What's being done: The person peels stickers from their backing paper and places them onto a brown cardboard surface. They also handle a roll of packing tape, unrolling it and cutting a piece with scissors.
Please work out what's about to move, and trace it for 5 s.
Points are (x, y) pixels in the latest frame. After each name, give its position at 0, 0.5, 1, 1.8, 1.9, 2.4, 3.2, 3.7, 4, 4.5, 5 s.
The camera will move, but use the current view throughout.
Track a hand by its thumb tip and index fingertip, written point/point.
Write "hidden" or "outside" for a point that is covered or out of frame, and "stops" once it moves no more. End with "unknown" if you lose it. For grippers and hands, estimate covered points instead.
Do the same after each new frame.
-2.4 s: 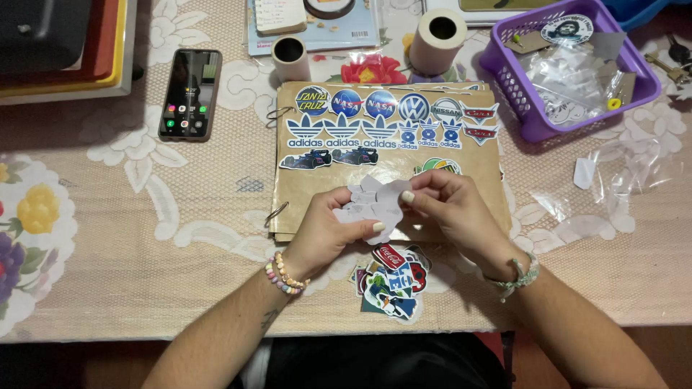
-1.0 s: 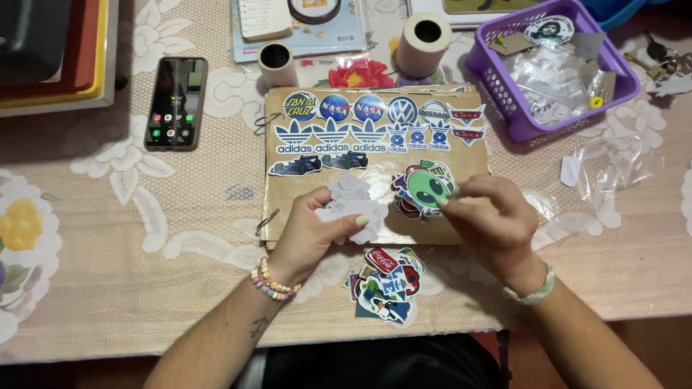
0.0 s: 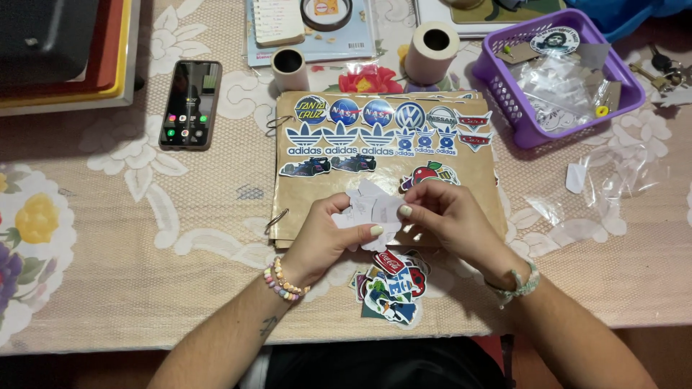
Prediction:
stack of white-backed stickers: (368, 212) (354, 201) (291, 163) (280, 162) (298, 172) (349, 196) (349, 199) (355, 204) (355, 206) (346, 194) (355, 204)
yellow Ferrari shield sticker: hidden (426, 217) (374, 190) (298, 202) (298, 201) (300, 193) stops
red and black cartoon sticker: hidden hidden hidden hidden hidden hidden hidden hidden (380, 212) (433, 244) hidden
left hand: (393, 230)/(376, 220) (374, 210)/(358, 201) (305, 161)/(286, 150) (293, 159)/(275, 147) (310, 170)/(294, 159) (372, 206)/(354, 199) (368, 206)/(351, 199) (379, 210)/(362, 207) (374, 207)/(360, 205) (358, 199)/(345, 194) (373, 207)/(360, 203)
right hand: (396, 218)/(396, 210) (440, 230)/(440, 244) (371, 208)/(369, 204) (311, 222)/(302, 216) (350, 196)/(337, 183) (372, 203)/(373, 184) (451, 211)/(452, 195) (373, 226)/(377, 203) (384, 220)/(380, 191) (453, 261)/(444, 267) (388, 218)/(393, 187)

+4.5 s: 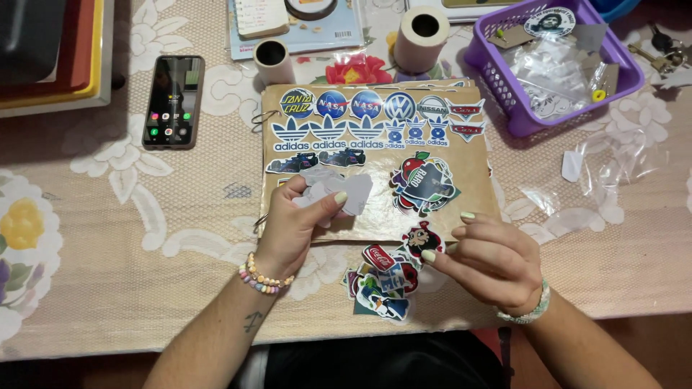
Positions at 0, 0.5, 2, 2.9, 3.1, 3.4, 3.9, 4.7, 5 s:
stack of white-backed stickers: (334, 190) (343, 201) (342, 201) (320, 188) (316, 186) (299, 178) (318, 180) (332, 189) (351, 208)
green Baby Yoda sticker: hidden hidden hidden hidden hidden (380, 225) (433, 179) (435, 169) (435, 169)
purple rectangular sticker: hidden hidden hidden hidden hidden hidden (347, 227) (414, 175) (411, 161)
left hand: (346, 195)/(333, 191) (362, 203)/(348, 199) (358, 199)/(352, 194) (325, 178)/(323, 173) (318, 180)/(316, 177) (300, 168)/(299, 161) (323, 180)/(325, 171) (338, 190)/(338, 188) (372, 216)/(363, 214)
right hand: (443, 257)/(434, 263) (378, 214)/(382, 182) (368, 214)/(369, 197) (350, 227)/(357, 215) (332, 215)/(338, 212) (406, 234)/(402, 235) (406, 215)/(409, 209) (426, 191)/(422, 182) (369, 217)/(373, 197)

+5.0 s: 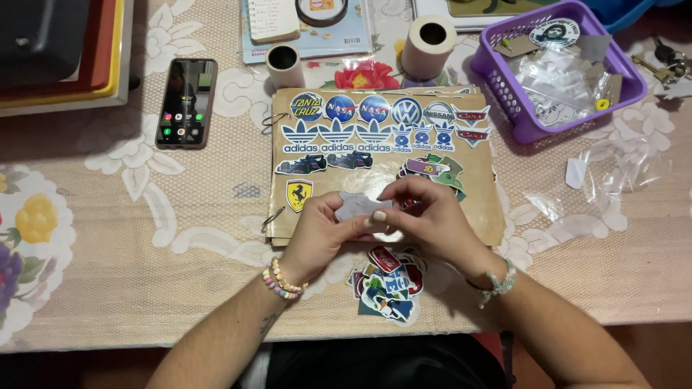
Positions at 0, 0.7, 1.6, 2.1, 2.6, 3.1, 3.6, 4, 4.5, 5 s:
stack of white-backed stickers: (360, 210) (348, 200) (347, 196) (357, 203) (355, 204) (360, 210) (367, 215) (359, 208) (372, 229) (361, 213)
cow-patterned sticker: hidden (442, 182) (450, 167) stops
round anchor sticker: hidden hidden (424, 210) (435, 178) hidden hidden hidden hidden hidden hidden
left hand: (380, 218)/(372, 215) (359, 198)/(361, 193) (354, 193)/(357, 190) (370, 209)/(367, 204) (364, 203)/(368, 201) (369, 211)/(373, 208) (377, 217)/(381, 210) (370, 209)/(377, 196) (391, 242)/(388, 225) (365, 205)/(362, 201)
right hand: (378, 218)/(382, 199) (453, 206)/(445, 203) (439, 242)/(434, 237) (392, 214)/(391, 188) (431, 194)/(432, 185) (408, 185)/(407, 181) (383, 218)/(381, 201) (450, 195)/(445, 196) (397, 234)/(398, 224) (445, 202)/(439, 197)

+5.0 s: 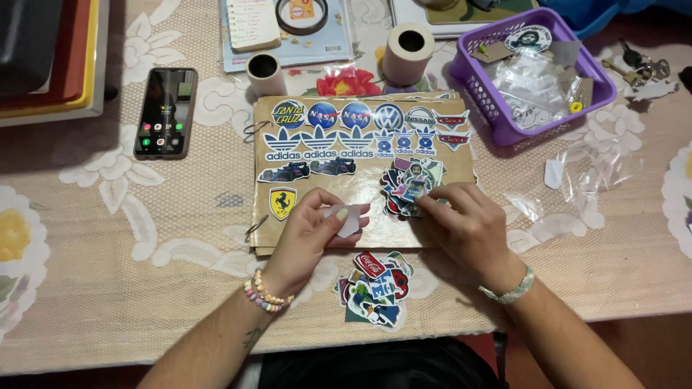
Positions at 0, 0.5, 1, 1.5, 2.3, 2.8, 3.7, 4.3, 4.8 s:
stack of white-backed stickers: (343, 219) (371, 231) hidden hidden hidden hidden hidden hidden hidden
pile of colorful stickers: (412, 187) (412, 187) (412, 187) (412, 187) (413, 189) (413, 195) (369, 291) (391, 283) (391, 283)
cow-patterned sticker: (430, 173) (430, 173) (430, 173) (430, 173) (430, 173) (430, 173) (430, 173) (407, 190) (405, 214)
orange cartoon face sticker: hidden (376, 236) (406, 230) (424, 193) hidden hidden hidden hidden hidden
left hand: (346, 212)/(344, 207) (359, 248)/(367, 243) (359, 234)/(357, 248) (401, 240)/(383, 236) (406, 221)/(391, 206) (400, 225)/(386, 214) (364, 334)/(349, 273) (378, 327)/(387, 282) (381, 327)/(386, 277)
right hand: (426, 206)/(419, 201) (379, 226)/(375, 206) (411, 222)/(408, 206) (426, 189)/(428, 173) (415, 207)/(420, 165) (413, 209)/(411, 183) (385, 309)/(367, 280) (404, 214)/(405, 174) (408, 209)/(403, 207)

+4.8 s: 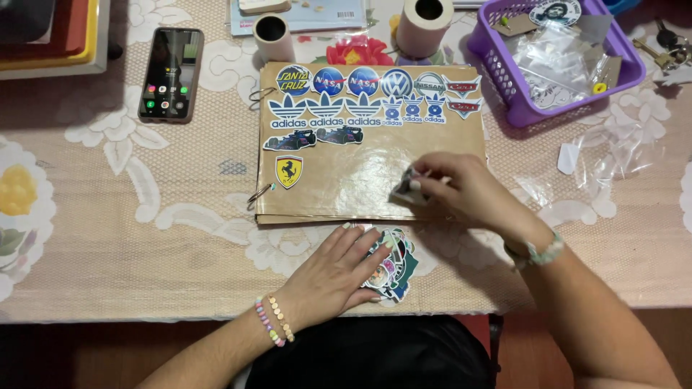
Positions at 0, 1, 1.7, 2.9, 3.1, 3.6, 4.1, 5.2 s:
purple plastic basket: (560, 54) (560, 54) (560, 54) (560, 54) (560, 54) (560, 54) (560, 54) (530, 86)
thin roll of clear packing tape: hidden hidden hidden outside outside (333, 227) (187, 157) (210, 137)
cow-patterned sticker: (411, 187) (432, 236) (434, 242) stops
left hand: (380, 298)/(387, 250) (403, 306)/(410, 243) (358, 237)/(336, 158) (285, 155)/(255, 123) (291, 160)/(262, 129) (321, 203)/(329, 183) (170, 171)/(156, 166) (465, 94)/outside
right hand: (414, 182)/(410, 180) (445, 237)/(448, 229) (478, 134)/(478, 129) outside outside (508, 310)/(450, 305) (666, 74)/outside (635, 80)/(624, 72)

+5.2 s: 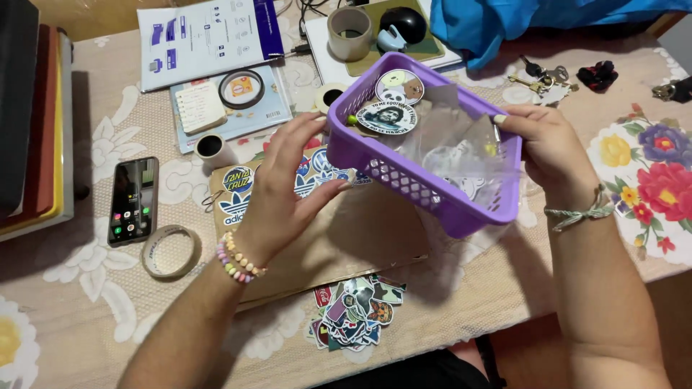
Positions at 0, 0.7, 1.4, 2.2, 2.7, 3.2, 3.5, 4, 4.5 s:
purple plastic basket: (424, 143) (386, 135) (425, 171) (435, 209) (442, 214) (439, 214) (456, 223) (461, 235) (458, 237)
left hand: (347, 181)/(322, 122) (362, 220)/(356, 191) (341, 257)/(358, 247) (338, 215)/(340, 216) (345, 207)/(346, 207) (346, 209)/(347, 213) (336, 197)/(327, 164) (354, 207)/(350, 169) (359, 216)/(353, 163)
right hand: (497, 123)/(488, 118) (467, 121)/(456, 113) (477, 130)/(467, 116) (479, 147)/(468, 137) (494, 156)/(483, 146) (494, 158)/(485, 147) (496, 161)/(483, 149) (491, 168)/(477, 155) (489, 166)/(474, 158)

